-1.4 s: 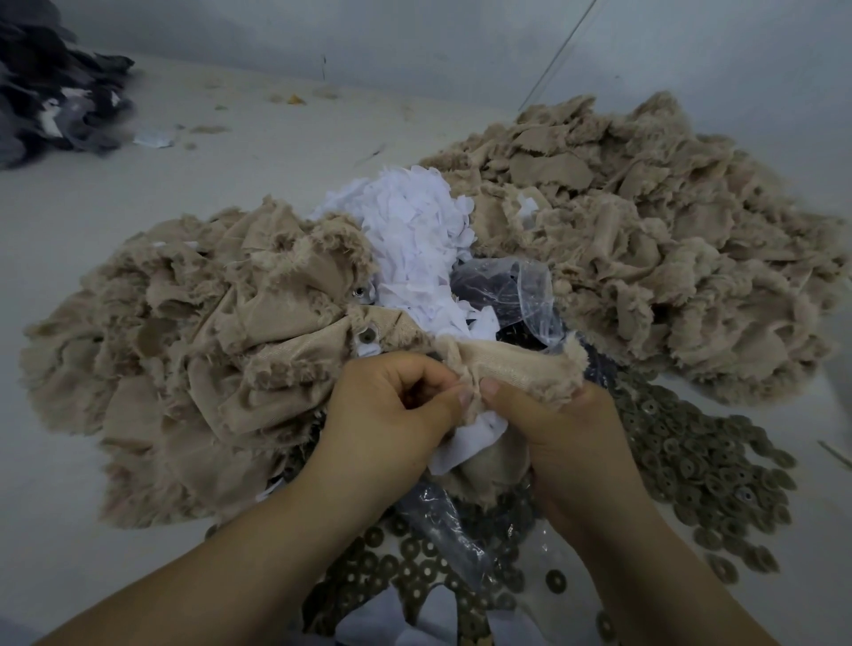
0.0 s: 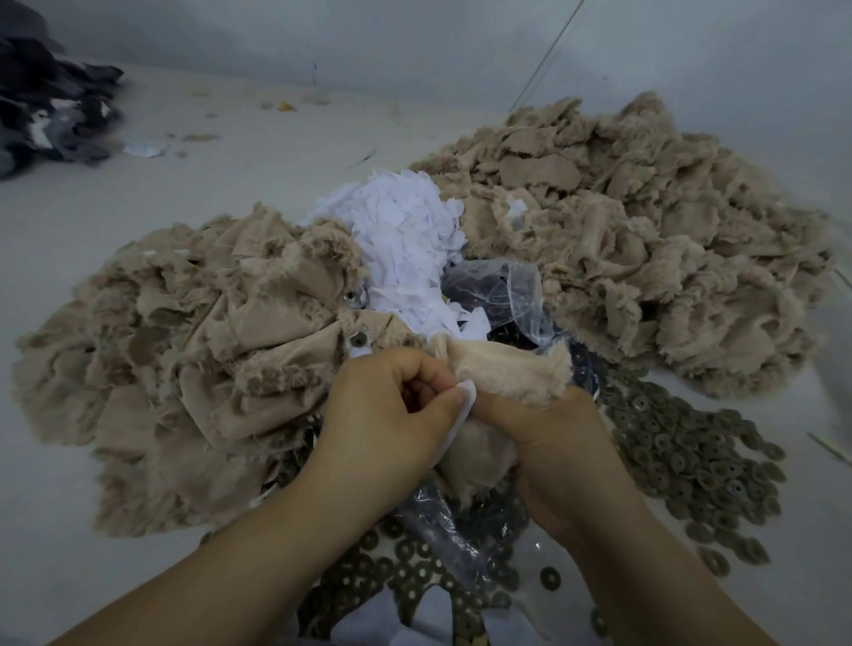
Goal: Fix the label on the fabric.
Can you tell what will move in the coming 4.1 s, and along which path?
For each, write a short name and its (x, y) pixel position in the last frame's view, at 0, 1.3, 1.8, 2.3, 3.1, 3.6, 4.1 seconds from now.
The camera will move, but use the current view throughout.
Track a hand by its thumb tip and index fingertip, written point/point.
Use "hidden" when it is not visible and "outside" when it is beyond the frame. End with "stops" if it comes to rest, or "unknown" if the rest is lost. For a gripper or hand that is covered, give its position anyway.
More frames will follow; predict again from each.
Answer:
beige plush fabric piece: (490, 404) (492, 407) (487, 414) (493, 431) (482, 466) stops
white fabric label: (459, 410) (455, 423) (453, 411) (444, 462) (447, 494) stops
left hand: (472, 381)/(460, 402) (455, 389)/(462, 384) (463, 398)/(458, 368) (448, 418)/(462, 406) (448, 443)/(467, 436) unknown
right hand: (465, 389)/(463, 380) (474, 382)/(469, 377) (474, 389)/(470, 381) (525, 410)/(520, 434) (552, 496)/(544, 480) unknown

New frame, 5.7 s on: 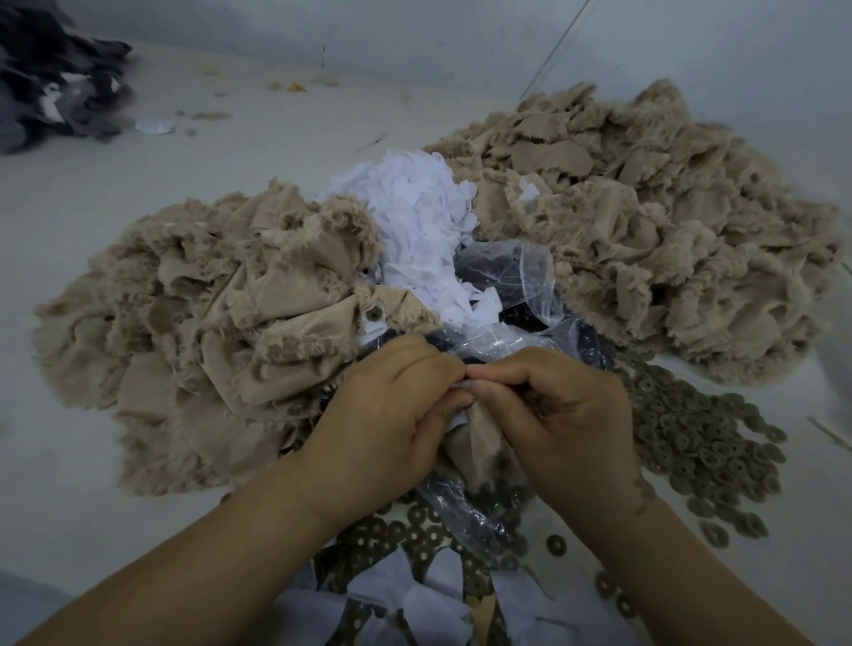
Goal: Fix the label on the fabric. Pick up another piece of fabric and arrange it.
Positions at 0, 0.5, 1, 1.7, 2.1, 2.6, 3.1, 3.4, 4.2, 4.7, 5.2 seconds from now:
beige plush fabric piece: (477, 440) (371, 313) (316, 247) (300, 246) (271, 242) (268, 305) stops
white fabric label: (458, 417) (340, 331) (271, 281) (270, 281) (242, 278) (280, 326) stops
olive round washer: (465, 381) (345, 316) (269, 275) (268, 280) (239, 275) (258, 295) (278, 317) stops
beige plush fabric piece: hidden (603, 304) (610, 283) (584, 265) (532, 283) (530, 288) (494, 304) (487, 303) (442, 342) (443, 327) (424, 320)
right hand: (474, 373)/(468, 365) (488, 332)/(489, 284) (585, 306)/(594, 294) (566, 268)/(586, 216) (544, 291)/(538, 277) (483, 320)/(478, 317) (464, 334)/(472, 323) (502, 313)/(494, 363) (471, 307)/(432, 314) (490, 311)/(426, 287) (488, 293)/(430, 293)

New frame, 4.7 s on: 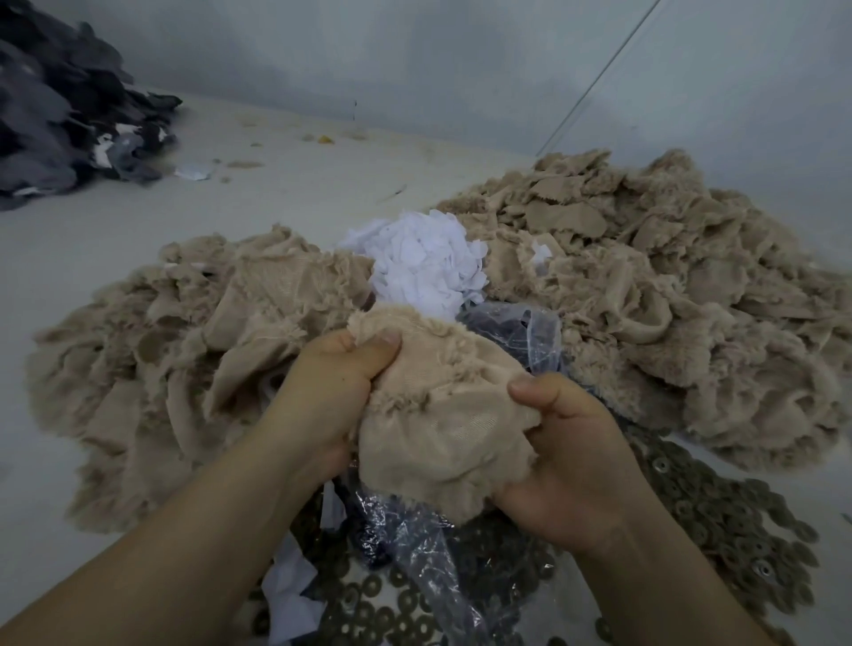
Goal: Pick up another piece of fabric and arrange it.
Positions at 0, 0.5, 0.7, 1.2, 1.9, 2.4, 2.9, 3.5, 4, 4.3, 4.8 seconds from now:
beige plush fabric piece: (442, 410) (425, 396) (434, 396) (439, 403) (448, 423) (451, 439) (452, 443) (463, 455) stops
left hand: (398, 334)/(421, 344) (391, 317)/(404, 334) (380, 312)/(366, 322) (412, 331)/(420, 355) (455, 363)/(453, 371) (455, 383)/(446, 389) (451, 383)/(446, 392) (454, 368)/(444, 408) (460, 370)/(438, 424) (453, 370)/(433, 423) (452, 359)/(427, 410)
right hand: (491, 392)/(429, 360) (492, 367)/(434, 363) (491, 370)/(437, 356) (479, 377)/(427, 362) (468, 375)/(430, 366) (456, 400)/(431, 375) (453, 403)/(420, 384) (457, 388)/(418, 385) (464, 398)/(426, 394) (468, 400)/(427, 394) (474, 385)/(419, 390)

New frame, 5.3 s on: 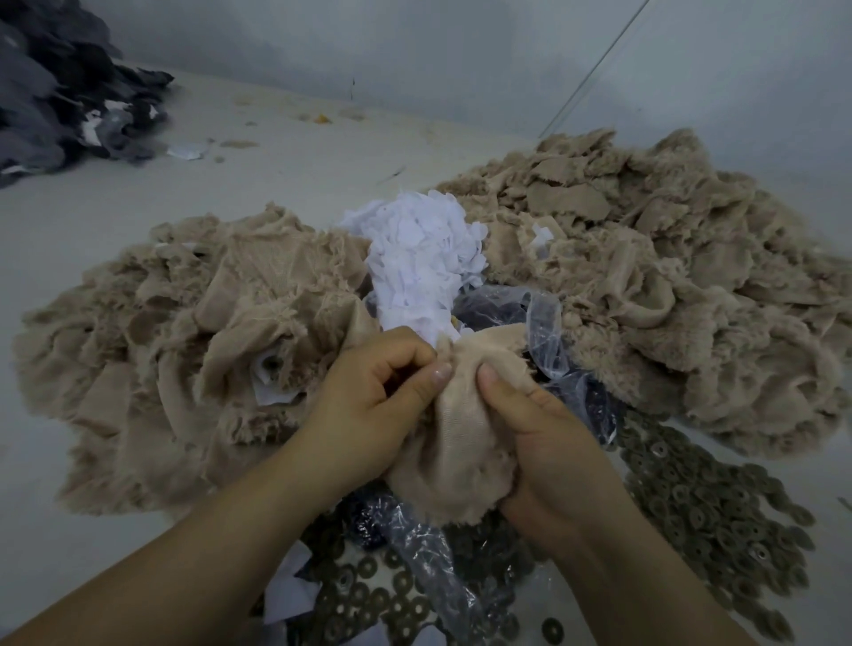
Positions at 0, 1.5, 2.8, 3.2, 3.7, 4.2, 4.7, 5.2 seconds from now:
left hand: (454, 367)/(434, 391) (445, 337)/(427, 388) (440, 372)/(430, 410) (445, 362)/(442, 396) (449, 358)/(436, 389) (446, 358)/(424, 389) (452, 356)/(442, 385) (439, 345)/(430, 395)
right hand: (478, 369)/(440, 362) (446, 388)/(421, 381) (470, 367)/(437, 362) (466, 400)/(438, 378) (455, 396)/(441, 371) (474, 367)/(444, 357) (471, 381)/(439, 367) (467, 388)/(441, 364)

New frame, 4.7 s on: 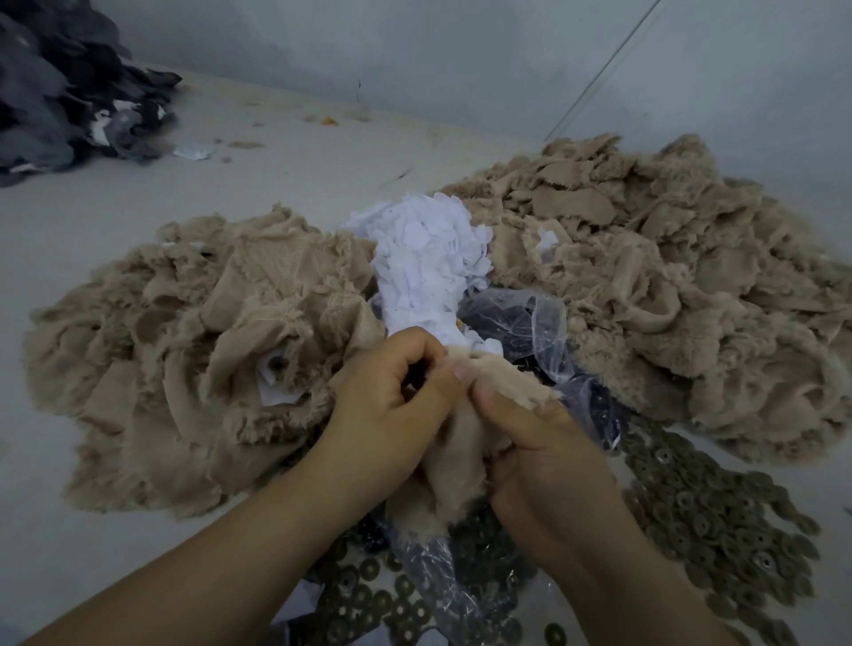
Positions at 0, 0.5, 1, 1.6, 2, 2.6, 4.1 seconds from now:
left hand: (458, 359)/(447, 388) (445, 348)/(435, 397) (468, 354)/(453, 388) (449, 354)/(438, 401) (452, 354)/(435, 407) (428, 338)/(418, 391) (448, 362)/(445, 399)
right hand: (477, 384)/(444, 369) (472, 391)/(446, 367) (475, 381)/(456, 364) (475, 384)/(457, 367) (476, 391)/(435, 380) (464, 377)/(425, 372) (487, 364)/(456, 378)

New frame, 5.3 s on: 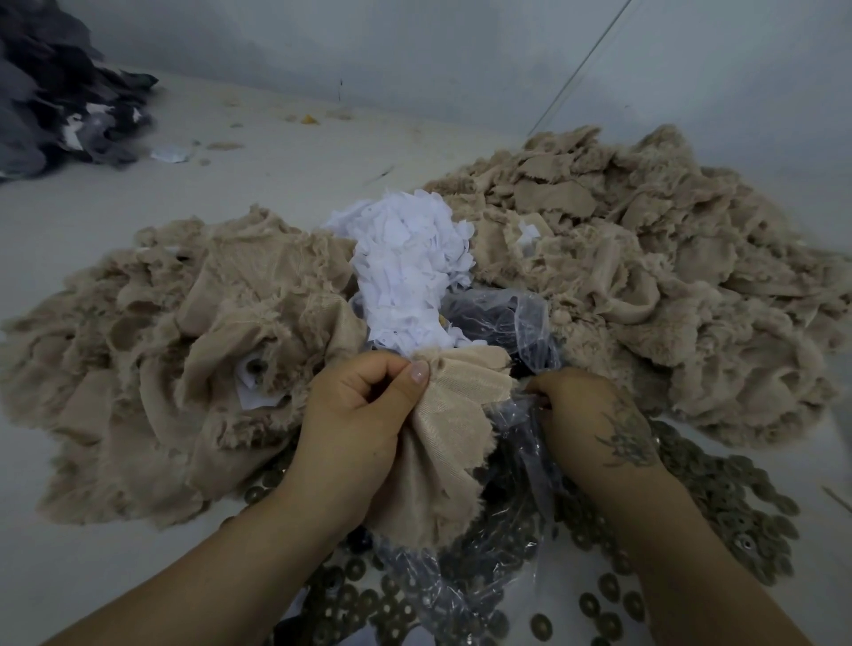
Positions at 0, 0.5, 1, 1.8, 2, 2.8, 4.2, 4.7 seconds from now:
beige plush fabric piece: (439, 440) (438, 439) (439, 440) (439, 440) (445, 437) (454, 445) (471, 437) hidden
left hand: (422, 364)/(425, 398) (421, 367)/(423, 400) (422, 368)/(426, 401) (422, 365)/(430, 398) (432, 360)/(437, 393) (467, 395)/(445, 390) (453, 398)/(475, 378) unknown
right hand: (531, 417)/(515, 393) (545, 403)/(534, 403) (551, 417)/(547, 412) (506, 389)/(519, 386) (485, 410)/(468, 379) (475, 402)/(461, 388) (465, 400)/(459, 369) unknown

